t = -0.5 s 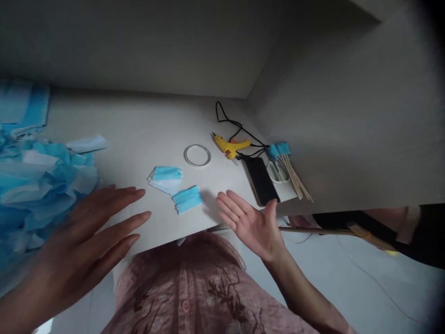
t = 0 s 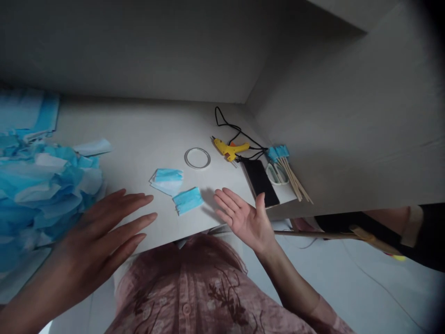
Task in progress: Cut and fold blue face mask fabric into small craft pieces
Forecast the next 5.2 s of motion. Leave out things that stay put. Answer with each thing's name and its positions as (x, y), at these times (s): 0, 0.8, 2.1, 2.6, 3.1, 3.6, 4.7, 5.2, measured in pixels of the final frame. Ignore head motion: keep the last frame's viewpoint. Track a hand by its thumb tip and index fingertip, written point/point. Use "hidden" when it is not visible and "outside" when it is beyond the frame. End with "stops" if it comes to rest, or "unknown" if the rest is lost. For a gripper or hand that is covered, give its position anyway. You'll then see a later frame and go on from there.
folded blue and white mask piece: (168, 175) (168, 175) (168, 175) (168, 175) (168, 175) (168, 175) (184, 166) (185, 142)
translucent white fabric scrap: (108, 197) (108, 197) hidden (106, 220) hidden hidden hidden hidden
left hand: (130, 234)/(157, 217) (217, 260)/(224, 223) (148, 208)/(151, 188) (112, 224)/(118, 229) (5, 196)/(10, 182) outside (175, 167)/(182, 158) (165, 164)/(173, 160)
right hand: (261, 190)/(223, 190) (234, 175)/(211, 167) (217, 204)/(204, 178) (180, 199)/(167, 185) (174, 198)/(160, 182) (186, 185)/(175, 170) (197, 164)/(195, 166) (199, 147)/(195, 144)

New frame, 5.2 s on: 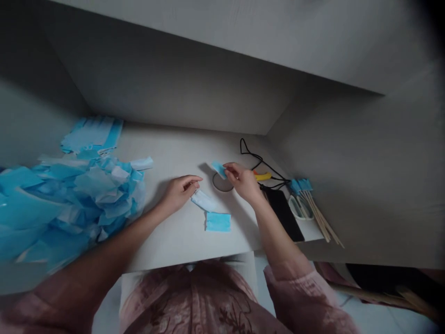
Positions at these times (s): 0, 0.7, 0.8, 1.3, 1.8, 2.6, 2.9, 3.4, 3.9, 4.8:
folded blue and white mask piece: (219, 170) (223, 179) (223, 179) (223, 179) (222, 181) (196, 172) (198, 174) (197, 172) (197, 168) (199, 176)
thin white tape roll: (223, 182) (224, 182) (223, 183) (238, 185) stops
left hand: (197, 185)/(202, 181) (196, 185)/(203, 178) (197, 186)/(204, 180) (197, 187)/(204, 182) (196, 185)/(204, 182) (197, 175)/(197, 179) (196, 178)/(193, 183) (193, 174)/(189, 177) (197, 174)/(195, 182) (194, 180)/(189, 185)
right hand: (227, 173)/(222, 170) (226, 192)/(224, 177) (229, 195)/(226, 181) (239, 190)/(235, 180) (236, 189)/(230, 182) (204, 171)/(205, 178) (208, 169)/(204, 179) (203, 175)/(203, 178) (200, 180)/(201, 176) (206, 176)/(204, 172)

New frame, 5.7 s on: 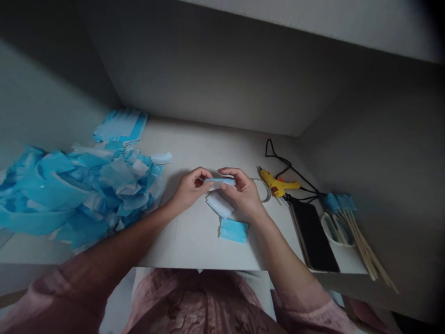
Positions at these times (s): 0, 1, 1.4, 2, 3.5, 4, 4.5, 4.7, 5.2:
folded blue and white mask piece: (220, 182) (223, 181) (222, 182) (242, 162) (256, 195) (289, 198) (367, 205) (214, 154) (210, 181)
left hand: (213, 182)/(211, 181) (214, 181)/(209, 185) (213, 178)/(213, 178) (211, 174)/(215, 177) (260, 194)/(256, 165) unknown
right hand: (219, 184)/(221, 175) (229, 174)/(230, 175) (228, 174)/(229, 177) (254, 157)/(252, 160) unknown

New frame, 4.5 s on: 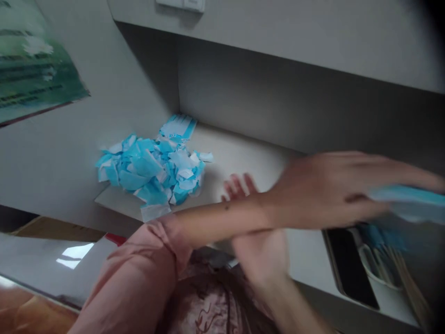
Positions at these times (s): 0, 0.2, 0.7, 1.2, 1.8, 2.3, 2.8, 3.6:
folded blue and white mask piece: (410, 201) (264, 158) (248, 182) (247, 186) (251, 185) (252, 186) (254, 190) (257, 190)
left hand: (388, 195)/(426, 195) (264, 160)/(268, 158) (251, 182)/(251, 182) (253, 189)/(251, 188) (255, 193)/(251, 192) (258, 195)/(254, 185) (253, 194)/(255, 183) (255, 191)/(246, 200)
right hand: (261, 194)/(244, 180) (316, 187)/(308, 179) (275, 194)/(267, 179) (257, 193)/(254, 194) (260, 194)/(260, 196) (261, 192)/(263, 187) (257, 197)/(255, 179) (266, 189)/(258, 182)

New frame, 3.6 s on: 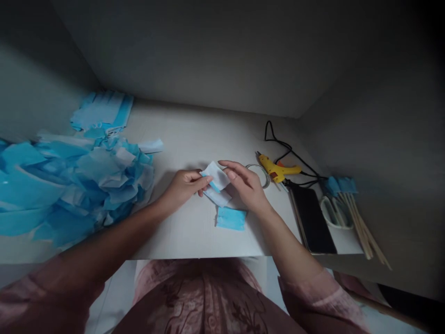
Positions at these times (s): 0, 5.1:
folded blue and white mask piece: (216, 176) (187, 167)
left hand: (213, 178)/(205, 191) (184, 172)/(182, 157)
right hand: (223, 174)/(216, 166) (246, 159)/(235, 153)

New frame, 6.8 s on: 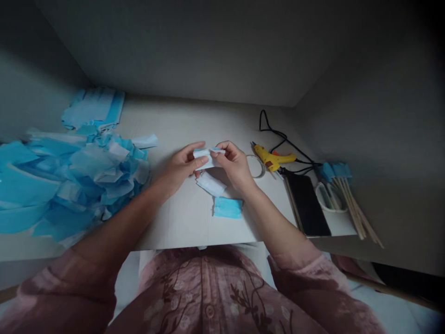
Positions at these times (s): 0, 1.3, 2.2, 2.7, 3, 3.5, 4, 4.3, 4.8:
folded blue and white mask piece: (208, 158) (201, 155) (205, 159) (206, 161) (202, 157) stops
left hand: (208, 160)/(207, 147) (208, 159)/(200, 161) (209, 167)/(201, 169) (207, 156)/(204, 166) (203, 156)/(200, 163) (202, 153)/(200, 158) (203, 158)/(201, 161) stops
right hand: (211, 151)/(215, 153) (214, 148)/(217, 156) (202, 163)/(202, 150) (210, 152)/(212, 157) (217, 149)/(211, 139) (204, 164)/(204, 164) (205, 161)/(208, 162) (205, 160)/(208, 143) (203, 164)/(205, 140)

